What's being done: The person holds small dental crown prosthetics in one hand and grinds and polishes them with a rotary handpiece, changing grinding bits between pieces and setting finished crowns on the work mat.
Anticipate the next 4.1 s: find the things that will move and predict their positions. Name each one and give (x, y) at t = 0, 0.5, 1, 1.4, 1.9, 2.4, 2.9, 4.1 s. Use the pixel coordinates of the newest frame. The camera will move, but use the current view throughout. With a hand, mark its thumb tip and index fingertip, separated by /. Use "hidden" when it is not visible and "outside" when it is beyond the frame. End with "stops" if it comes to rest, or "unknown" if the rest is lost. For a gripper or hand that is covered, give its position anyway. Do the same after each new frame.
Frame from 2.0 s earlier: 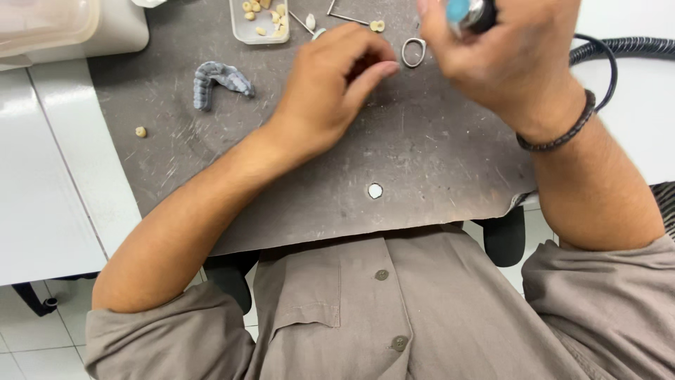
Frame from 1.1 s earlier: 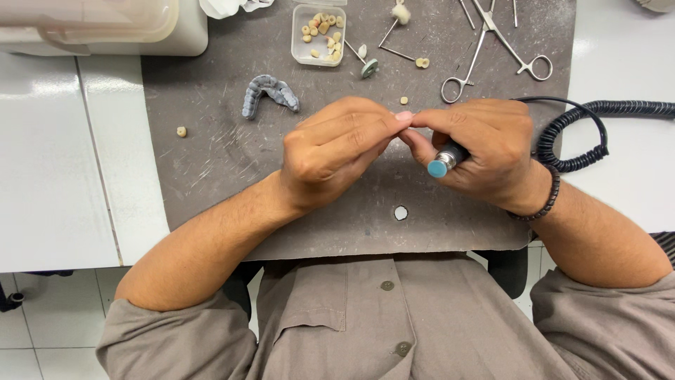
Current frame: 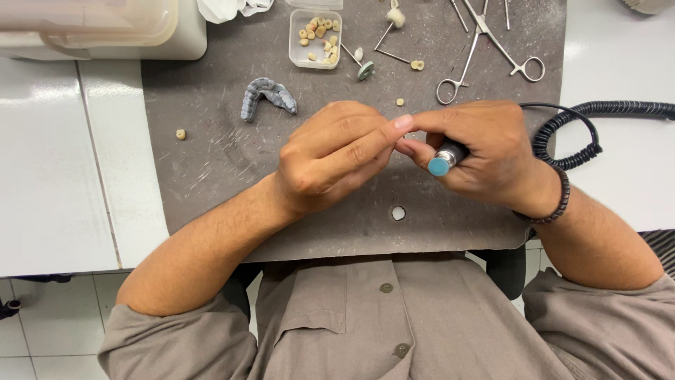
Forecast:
black rotary handpiece with blue polishing disc: (454, 152) (455, 153) (431, 147) (431, 147) (432, 145) (448, 140) (437, 145) (468, 173)
left hand: (391, 141)/(406, 119) (394, 144)/(398, 125) (395, 155)/(400, 137) (396, 157)/(398, 139) (393, 157)/(397, 139) (400, 153)/(407, 132) (399, 159)/(406, 140) (401, 157)/(410, 137)
right hand: (401, 147)/(406, 122) (397, 151)/(410, 127) (382, 174)/(443, 144) (380, 176)/(440, 145) (383, 173)/(446, 145) (389, 172)/(457, 138) (383, 174)/(447, 143) (417, 143)/(411, 131)

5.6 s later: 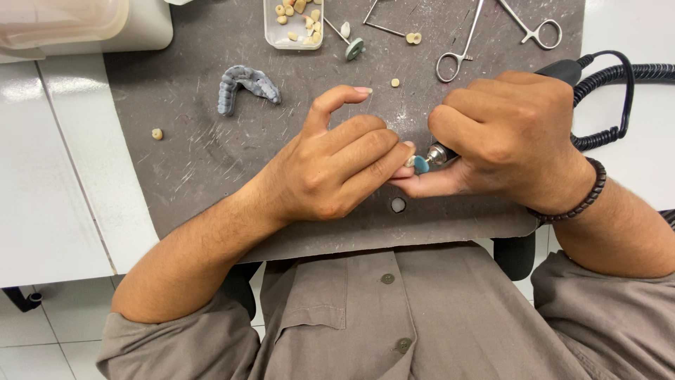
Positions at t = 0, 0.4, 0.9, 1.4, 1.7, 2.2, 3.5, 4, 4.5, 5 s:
black rotary handpiece with blue polishing disc: (445, 151) (482, 164) (476, 190) (488, 169) (500, 165) (451, 150) (455, 143) (478, 156) (479, 154) (444, 161)
small ivory dental crown: (410, 161) (406, 164) (406, 159) (406, 154) (403, 154) (409, 160) (407, 162) (402, 136) (404, 134) (416, 182)
left hand: (401, 169)/(401, 148) (399, 173)/(407, 150) (405, 169)/(407, 145) (398, 165)/(410, 147) (395, 166)/(402, 146) (405, 172)/(403, 153) (402, 170)/(403, 153) (394, 149)/(397, 125) (394, 145)/(404, 130) (404, 185)/(413, 180)
right hand: (392, 175)/(474, 144) (410, 178)/(460, 137) (415, 158)/(405, 142) (417, 152)/(412, 139) (422, 150)/(426, 134) (391, 193)/(457, 141) (391, 186)/(455, 138) (409, 135)/(415, 122) (409, 145)/(432, 119) (394, 194)/(477, 152)

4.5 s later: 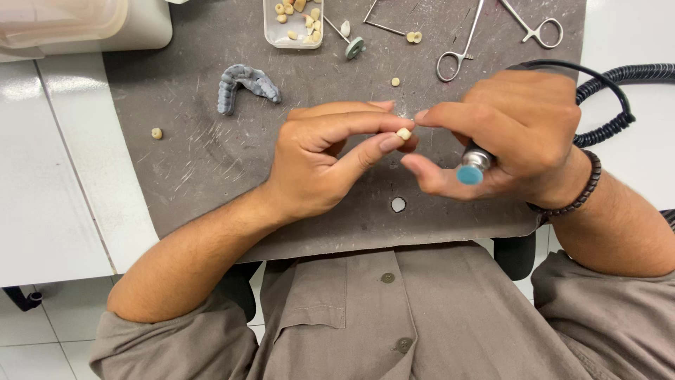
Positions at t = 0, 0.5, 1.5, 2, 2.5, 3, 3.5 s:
black rotary handpiece with blue polishing disc: (480, 154) (445, 161) (483, 165) (482, 165) (486, 158) (492, 149) (480, 155)
small ivory dental crown: (404, 134) (416, 182) (407, 143) (406, 137) (404, 133) (410, 129) (406, 135)
left hand: (395, 144)/(405, 129) (404, 184)/(413, 180) (395, 145)/(411, 140) (393, 146)/(407, 134) (396, 142)/(410, 128) (392, 143)/(403, 133) (391, 140)/(399, 131)
right hand: (409, 145)/(433, 119) (394, 193)/(478, 152) (417, 146)/(414, 130) (414, 133)/(406, 123) (423, 127)/(408, 122) (407, 135)/(410, 115) (405, 137)/(416, 123)

